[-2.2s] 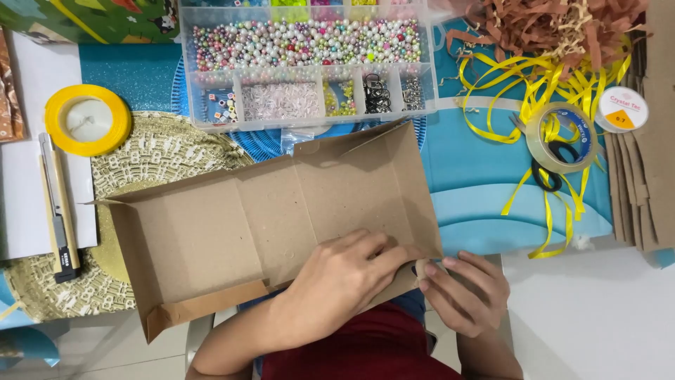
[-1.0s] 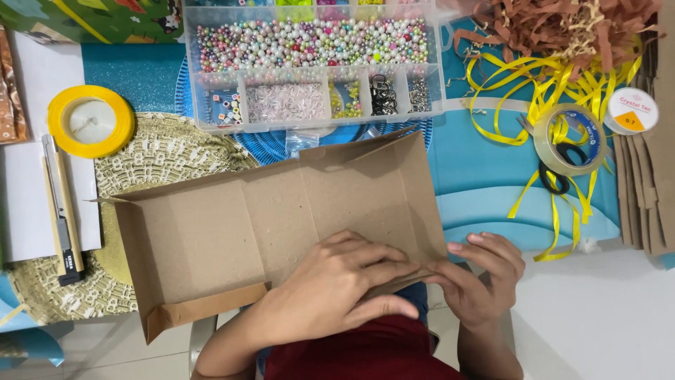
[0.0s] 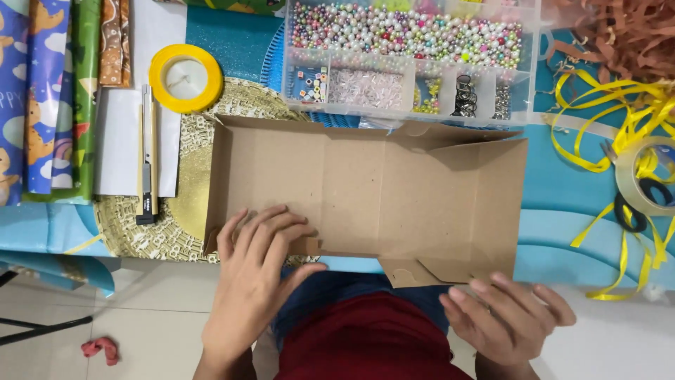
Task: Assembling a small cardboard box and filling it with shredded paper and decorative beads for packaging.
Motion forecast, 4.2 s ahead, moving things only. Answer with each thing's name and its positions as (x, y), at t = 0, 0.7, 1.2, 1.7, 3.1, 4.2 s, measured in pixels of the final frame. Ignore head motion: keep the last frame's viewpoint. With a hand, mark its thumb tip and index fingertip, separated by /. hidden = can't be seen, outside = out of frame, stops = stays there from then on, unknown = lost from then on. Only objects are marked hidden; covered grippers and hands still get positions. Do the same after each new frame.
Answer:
brown cardboard box with hinged lid: (361, 195) (371, 196) (388, 196) (389, 197) (390, 194) (447, 197)
left hand: (326, 264)/(307, 231) (360, 267)/(362, 268) (410, 276)/(410, 262) (408, 277)/(417, 265) (409, 333)/(395, 266) (348, 300)/(352, 296)
right hand: (446, 296)/(458, 296) (413, 273)/(411, 286) (413, 287)/(414, 292) (412, 283)/(416, 294) (410, 275)/(415, 273) (380, 304)/(383, 291)

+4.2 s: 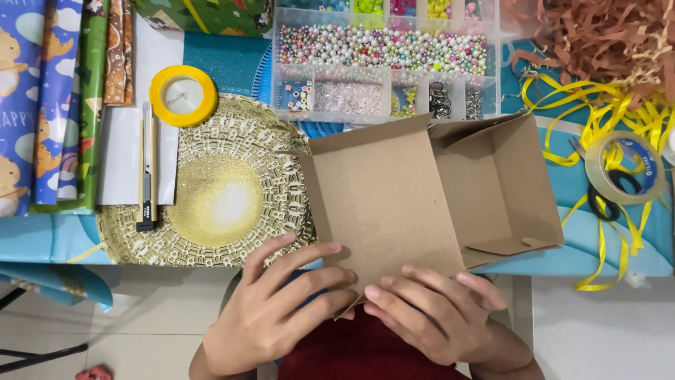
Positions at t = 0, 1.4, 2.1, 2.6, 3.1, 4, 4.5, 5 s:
brown cardboard box with hinged lid: (427, 198) (437, 200) (436, 201) (442, 202) (441, 200) (431, 212) (445, 202) (509, 234)
left hand: (340, 296)/(344, 294) (378, 319)/(385, 287) (377, 309)/(387, 292) (377, 304)/(382, 288) (346, 341)/(380, 323) (302, 290)/(268, 207) (428, 312)/(353, 219) (422, 282)/(435, 221)
right hand: (372, 303)/(374, 290) (390, 309)/(393, 326) (391, 308)/(393, 327) (382, 308)/(417, 313) (395, 312)/(389, 319) (581, 205)/(565, 162) (530, 262)/(537, 203) (552, 237)/outside

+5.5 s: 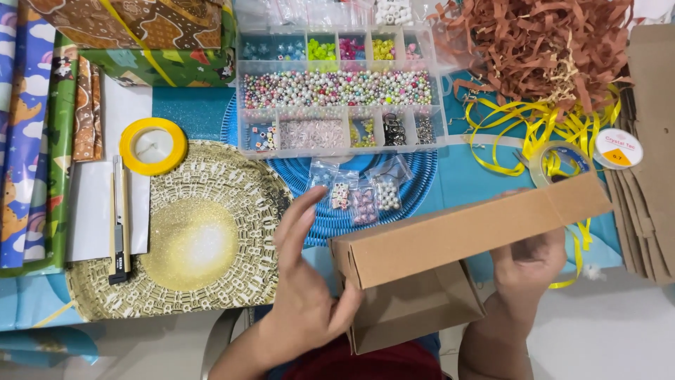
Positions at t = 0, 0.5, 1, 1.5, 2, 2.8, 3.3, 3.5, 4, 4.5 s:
brown cardboard box with hinged lid: (448, 253) (405, 210) (430, 204) (421, 194) (409, 193) (409, 201) (418, 203) (419, 203) (413, 203) (413, 200)
left hand: (349, 270)/(315, 213) (384, 328)/(391, 331) (312, 241)/(330, 249) (420, 347)/(388, 278) (388, 287)/(405, 269) (390, 310)/(388, 318) (378, 298)/(379, 306) (378, 308)/(375, 319) (389, 283)/(406, 265) (402, 276)/(414, 265)
right hand: (491, 229)/(528, 199) (469, 207)/(505, 157) (490, 243)/(504, 224) (493, 260)/(493, 238) (439, 275)/(453, 261) (464, 236)/(461, 241) (450, 254)/(454, 258) (449, 252)/(461, 249) (420, 271)/(409, 265) (431, 268)/(422, 282)

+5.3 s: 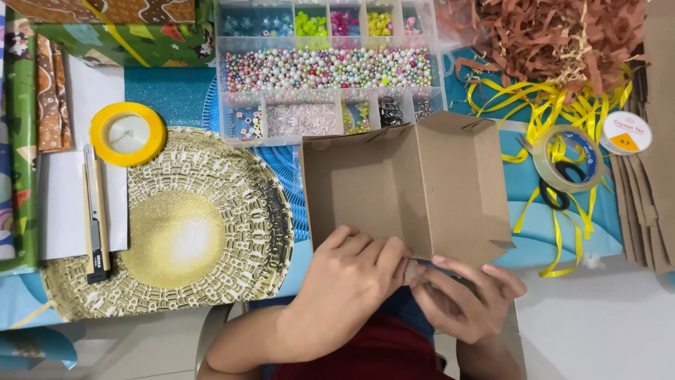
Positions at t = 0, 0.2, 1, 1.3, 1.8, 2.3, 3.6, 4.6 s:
brown cardboard box with hinged lid: (406, 190) (403, 188) (399, 189) (400, 189) (402, 193) (401, 194) (388, 197) (389, 193)
left hand: (403, 252)/(387, 268) (403, 249)/(386, 267) (397, 259)/(413, 255) (411, 278)/(414, 252) (385, 254)/(390, 266) (373, 319)/(355, 284) (326, 287)/(333, 270) (347, 313)/(349, 275)
right hand: (429, 272)/(413, 291) (419, 272)/(416, 282) (420, 266)/(415, 278) (423, 274)/(436, 269) (413, 268)/(418, 259) (412, 270)/(423, 263) (350, 302)/(343, 309) (348, 293)/(352, 295)

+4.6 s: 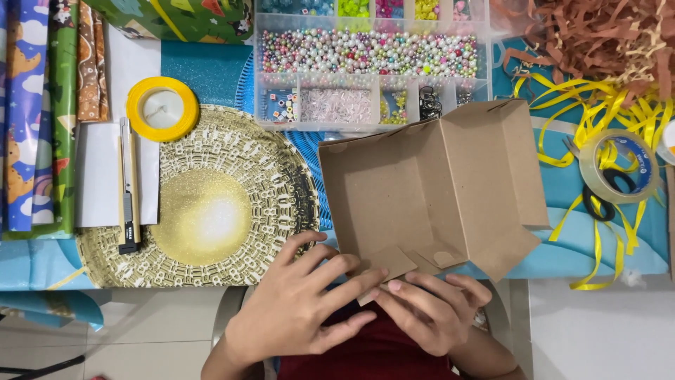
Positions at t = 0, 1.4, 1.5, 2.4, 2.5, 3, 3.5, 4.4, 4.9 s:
brown cardboard box with hinged lid: (432, 192) (406, 210) (406, 210) (388, 208) (391, 208) (386, 202) (385, 203) (377, 203) (377, 206)
left hand: (376, 312)/(381, 274) (387, 341)/(361, 282) (442, 351)/(423, 289) (480, 295)/(474, 288) (481, 300)/(476, 294) (493, 302)/(500, 291) (484, 296)/(507, 285) (486, 289)/(502, 268) (471, 277)/(489, 272)
right hand: (376, 290)/(380, 292) (476, 327)/(510, 337) (503, 317)/(581, 307) (495, 270)/(486, 267) (506, 269)/(494, 272) (503, 269)/(495, 265) (503, 280)/(513, 285) (483, 284)/(499, 287) (487, 276)/(496, 266)

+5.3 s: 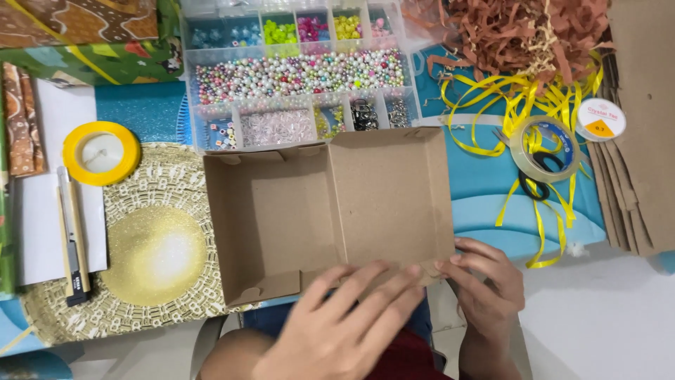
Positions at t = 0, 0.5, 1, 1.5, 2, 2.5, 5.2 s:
brown cardboard box with hinged lid: (329, 211) (352, 220) (346, 186) (339, 193) stops
bunch of reddish-brown shredded paper: (522, 32) (522, 32) (522, 32) (522, 32) (522, 32) (522, 32) (669, 3)
left hand: (394, 319)/(417, 288) (250, 290)/(256, 291) (352, 306)/(361, 283) (319, 352)/(330, 276) (208, 288)/(199, 265) (225, 250)/(219, 248) (255, 228)/(252, 202)
right hand: (447, 266)/(442, 261) (486, 186)/(487, 184) (433, 227)/(439, 163) (419, 225)/(411, 180) outside outside (659, 172)/outside

